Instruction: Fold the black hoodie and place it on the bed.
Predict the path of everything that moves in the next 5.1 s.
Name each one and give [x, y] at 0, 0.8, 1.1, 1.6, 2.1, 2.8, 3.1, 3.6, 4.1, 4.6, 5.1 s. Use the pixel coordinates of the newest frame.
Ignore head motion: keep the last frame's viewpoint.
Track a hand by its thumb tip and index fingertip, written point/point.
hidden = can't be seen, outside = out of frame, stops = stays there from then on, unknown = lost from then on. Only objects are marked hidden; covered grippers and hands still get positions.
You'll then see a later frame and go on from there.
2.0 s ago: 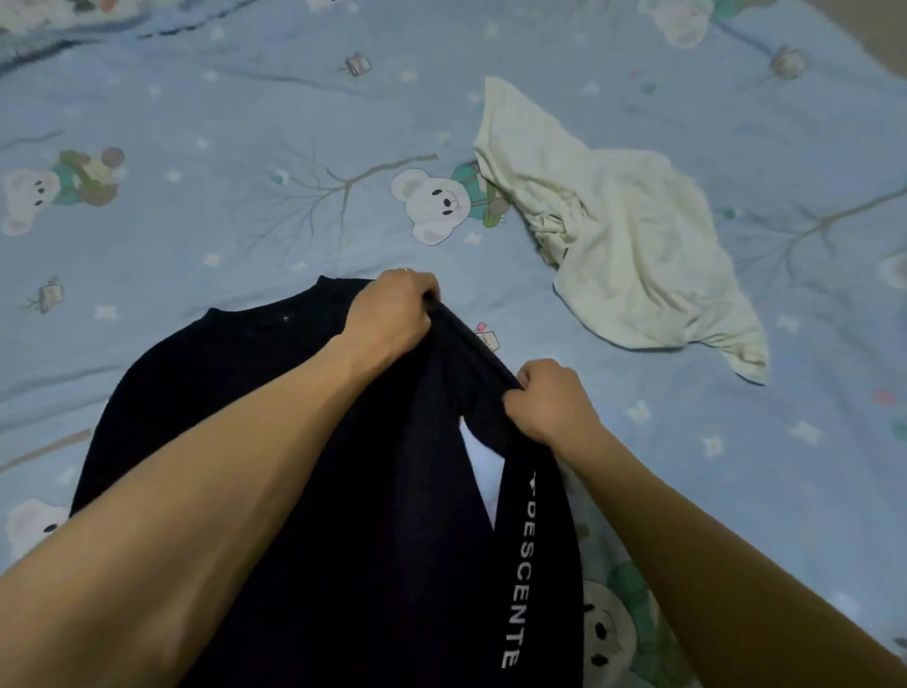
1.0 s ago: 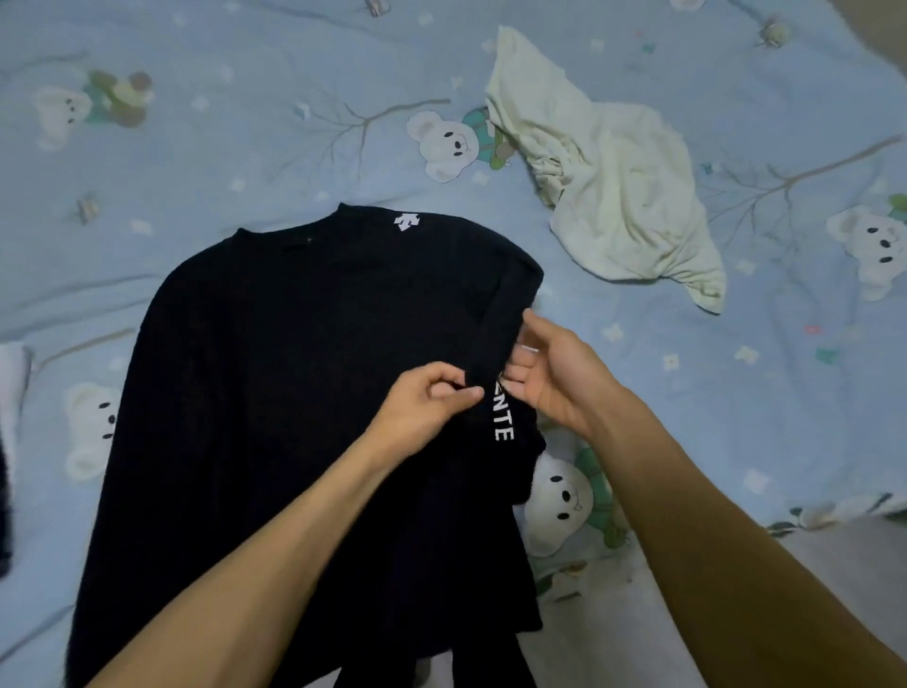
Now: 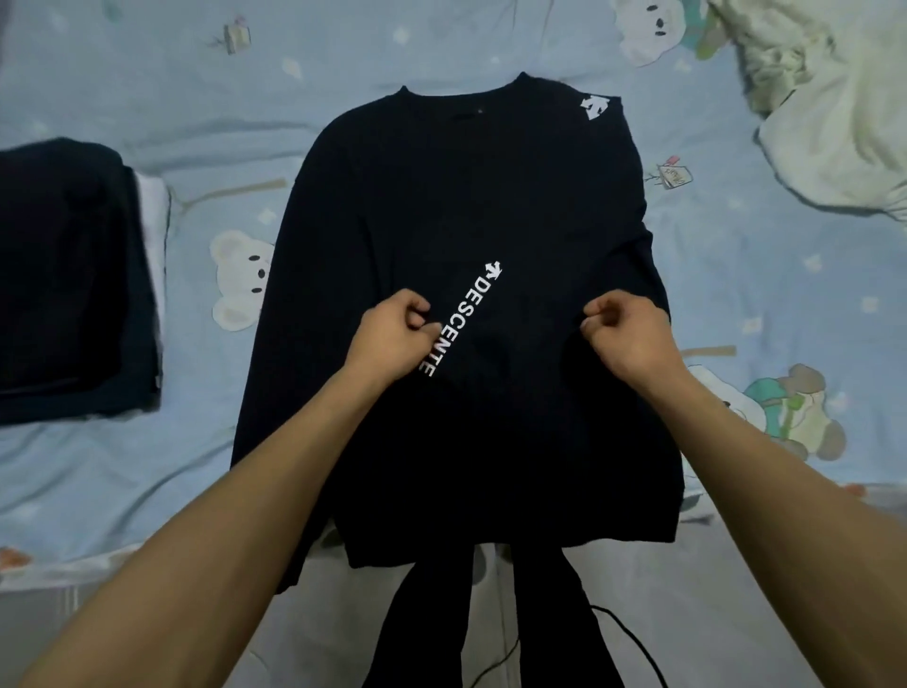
black sweatshirt with white lettering: [475, 319] [513, 296] [523, 291] [533, 277] [530, 268] [510, 295] [501, 293] [476, 304] [465, 304] [464, 300] [472, 301]
left hand: [439, 323]/[429, 311] [641, 129]/[631, 139] [637, 124]/[635, 122] [647, 153]/[631, 152] [627, 184]/[590, 178] [506, 278]/[490, 281] [448, 313]/[459, 285] [400, 383]/[414, 368] [363, 394]/[368, 345] [293, 395]/[321, 366] [359, 393]/[345, 393]
right hand: [592, 320]/[585, 314] [678, 253]/[683, 254] [689, 254]/[682, 243] [687, 247]/[683, 235] [672, 264]/[680, 263] [597, 282]/[588, 285] [530, 306]/[529, 325] [487, 350]/[493, 364] [484, 356]/[472, 367] [480, 337]/[480, 345] [465, 365]/[470, 369]

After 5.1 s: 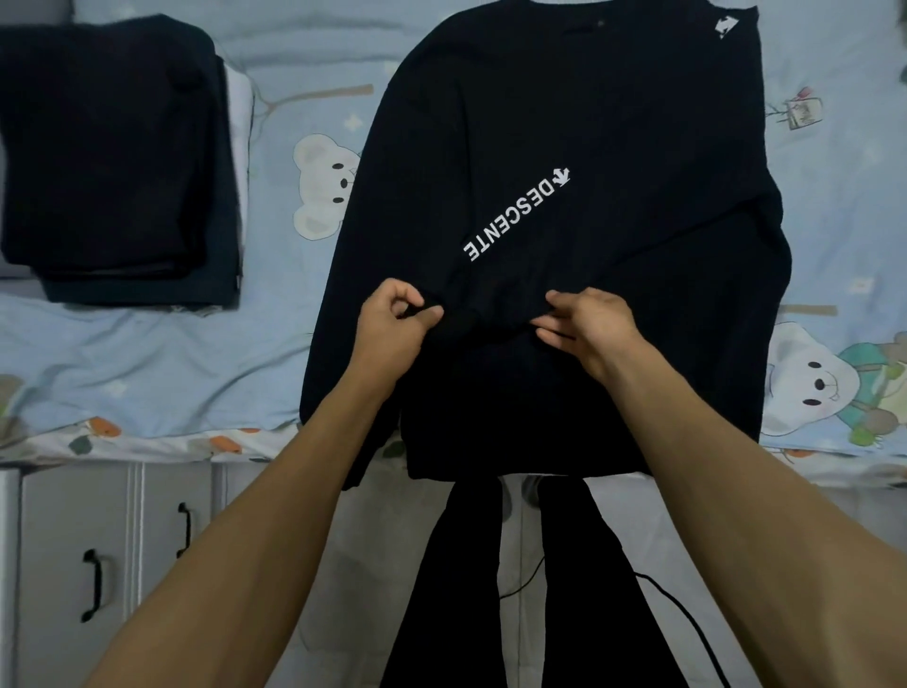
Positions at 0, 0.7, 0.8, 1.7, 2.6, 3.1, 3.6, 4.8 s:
black sweatshirt with white lettering: [567, 227] [551, 239] [544, 226] [626, 240] [581, 258] [560, 229] [551, 209] [557, 229]
left hand: [438, 312]/[426, 310] [240, 327]/[233, 296] [228, 335]/[237, 280] [506, 322]/[515, 311] [445, 251]/[421, 200] [396, 184]/[382, 195] [408, 200]/[389, 190] [414, 206]/[411, 215]
right hand: [546, 296]/[551, 301] [456, 302]/[440, 299] [440, 284]/[415, 292] [684, 343]/[690, 318] [551, 184]/[561, 170] [453, 78]/[476, 71] [414, 51]/[427, 44] [478, 117]/[487, 77]

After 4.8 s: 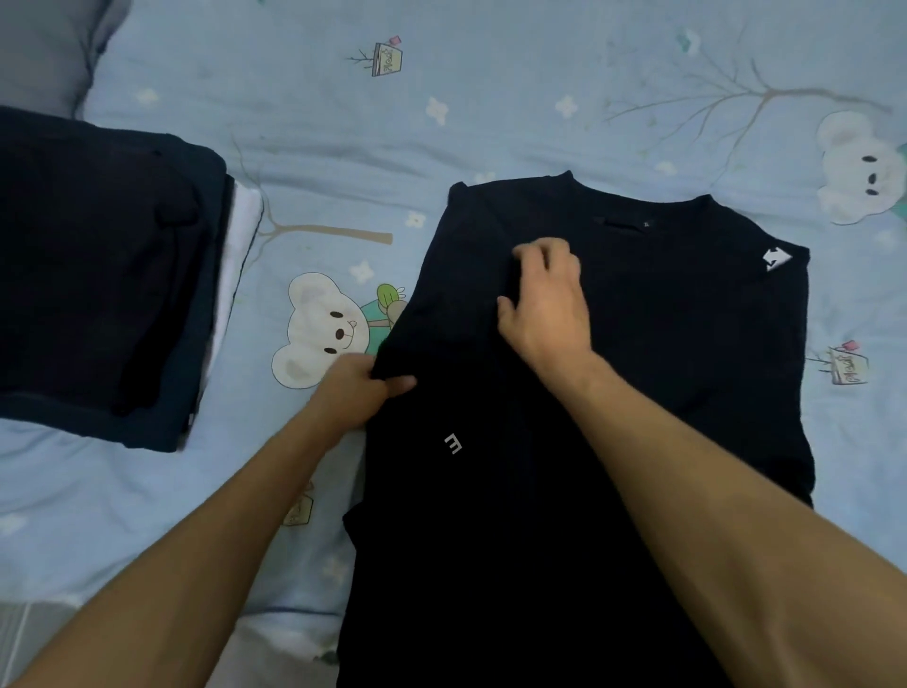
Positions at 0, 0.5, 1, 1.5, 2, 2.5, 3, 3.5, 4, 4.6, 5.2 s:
black sweatshirt with white lettering: [567, 440] [584, 463] [566, 474] [586, 524] [587, 507] [614, 521] [600, 514] [588, 512] [573, 494] [559, 522] [581, 474]
left hand: [411, 375]/[406, 381] [398, 474]/[395, 479] [360, 597]/[352, 592] [316, 671]/[308, 654] [592, 593]/[571, 576] [502, 578]/[491, 562] [417, 580]/[421, 576] [453, 500]/[437, 470] [431, 470]/[411, 479] [442, 478]/[444, 462] [627, 325]/[611, 332]
right hand: [501, 300]/[518, 259] [471, 433]/[473, 375] [436, 580]/[437, 518] outside/[460, 629] [651, 639]/[679, 604] [687, 669]/[683, 651] [627, 656]/[596, 645] [527, 576]/[521, 577] [509, 565]/[494, 576] [557, 565]/[543, 584] [714, 463]/[748, 503]

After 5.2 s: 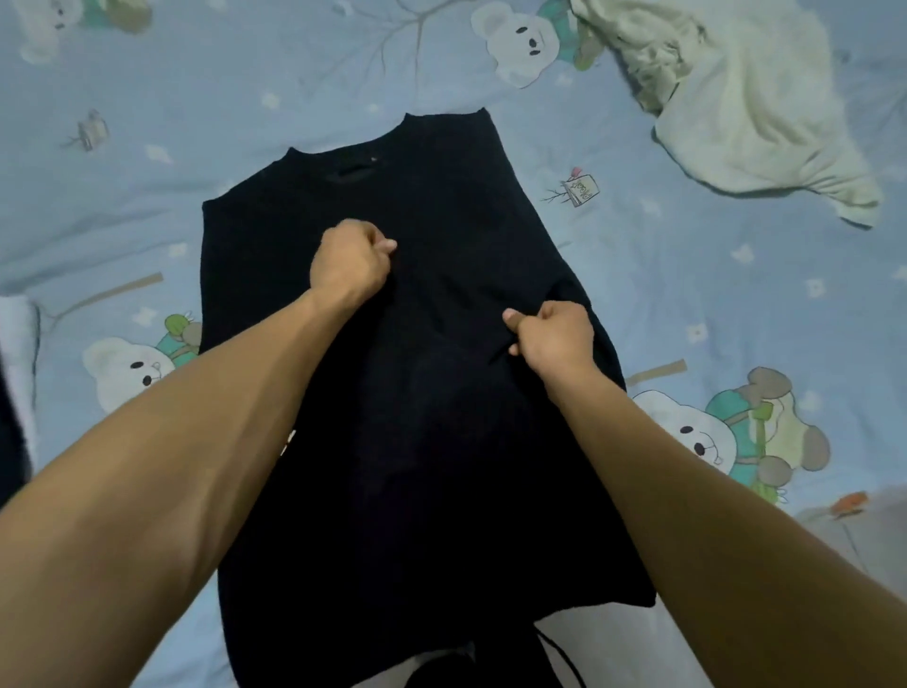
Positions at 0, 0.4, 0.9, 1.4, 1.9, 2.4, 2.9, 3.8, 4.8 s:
black sweatshirt with white lettering: [411, 383] [418, 374] [415, 379] [415, 382] [389, 433] [397, 427] [396, 445] [349, 539] [403, 364]
left hand: [391, 242]/[386, 256] [415, 258]/[394, 246] [490, 262]/[458, 218] [383, 496]/[382, 463] outside outside outside outside/[18, 614] [289, 275]/[225, 247]
right hand: [509, 315]/[536, 329] [511, 318]/[537, 336] [525, 308]/[550, 261] [491, 485]/[483, 440] [466, 687]/[423, 604] [507, 645]/[475, 574] [528, 654]/[501, 590] [531, 610]/[509, 576] [419, 220]/[421, 207]

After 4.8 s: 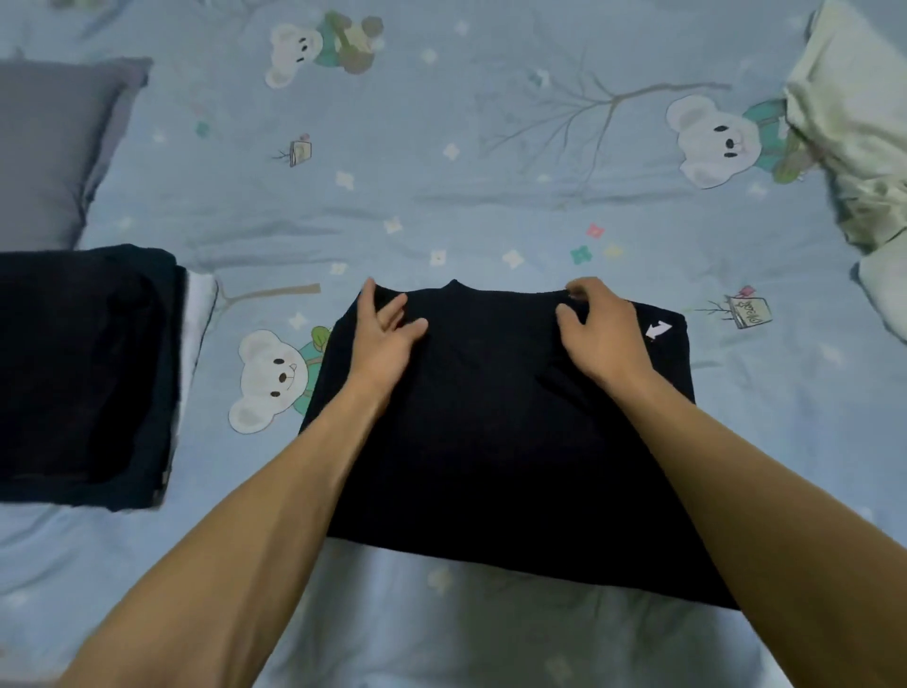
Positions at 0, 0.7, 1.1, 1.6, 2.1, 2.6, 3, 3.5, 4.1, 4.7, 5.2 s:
black sweatshirt with white lettering: [503, 433] [519, 425] [521, 418] [511, 424] [486, 471] outside [458, 524] [485, 525] [368, 501] [350, 479] [345, 479]
left hand: [425, 324]/[377, 282] [583, 388]/[564, 330] [545, 433]/[523, 376] [425, 505]/[410, 447] [355, 556]/[374, 498] [150, 501]/[199, 502] [422, 495]/[444, 450] [625, 469]/[716, 485] [333, 436]/[355, 415] [290, 443]/[281, 438] [277, 438]/[262, 395]
right hand: [563, 304]/[567, 289] [702, 351]/[717, 389] [663, 431]/[709, 383] [542, 531]/[564, 474] [615, 580]/[597, 530] [655, 615]/[667, 572] [646, 543]/[668, 508] [639, 571]/[636, 546] [335, 540]/[360, 539] [315, 512]/[319, 520] [370, 448]/[379, 404]

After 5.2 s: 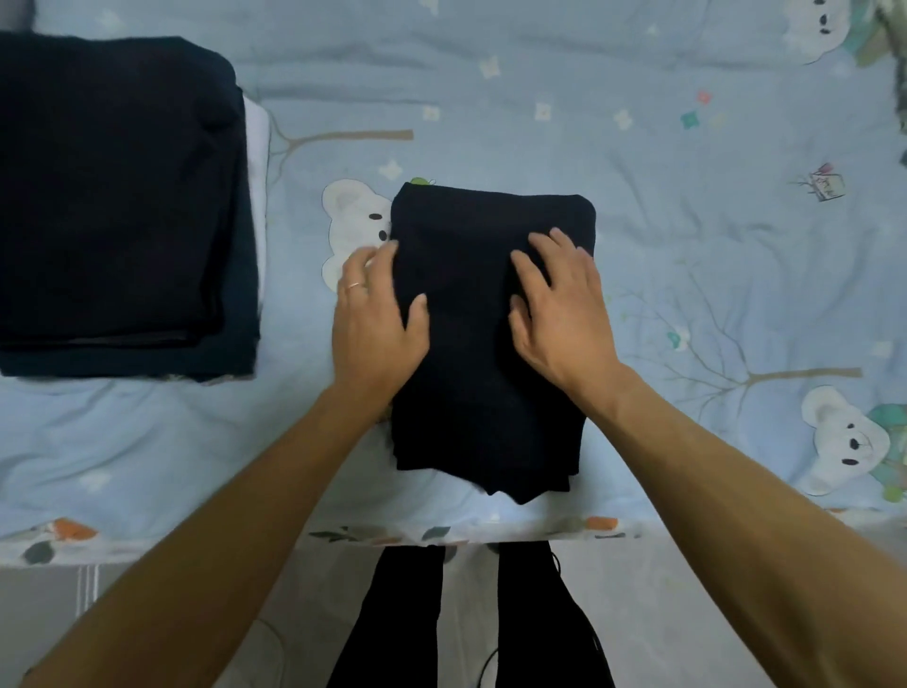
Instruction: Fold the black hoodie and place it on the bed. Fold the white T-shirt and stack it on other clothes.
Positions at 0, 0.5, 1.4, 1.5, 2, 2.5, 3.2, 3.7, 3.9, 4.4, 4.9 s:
black sweatshirt with white lettering: [489, 333] [488, 339] [488, 339] [491, 345] [277, 337] outside [122, 191] [160, 220] stops
left hand: [421, 292]/[395, 248] [470, 288]/[451, 231] [371, 389]/[443, 351] [382, 400]/[437, 358] outside outside [4, 196]/outside [61, 264]/[51, 85] [41, 198]/[44, 86] [655, 118]/[681, 107] outside
right hand: [523, 300]/[524, 259] [491, 287]/[505, 230] [551, 392]/[523, 360] [570, 392]/[539, 363] [558, 262]/[577, 284] outside [77, 225]/[51, 69] [142, 262]/[101, 85] [141, 184]/[138, 123] outside outside

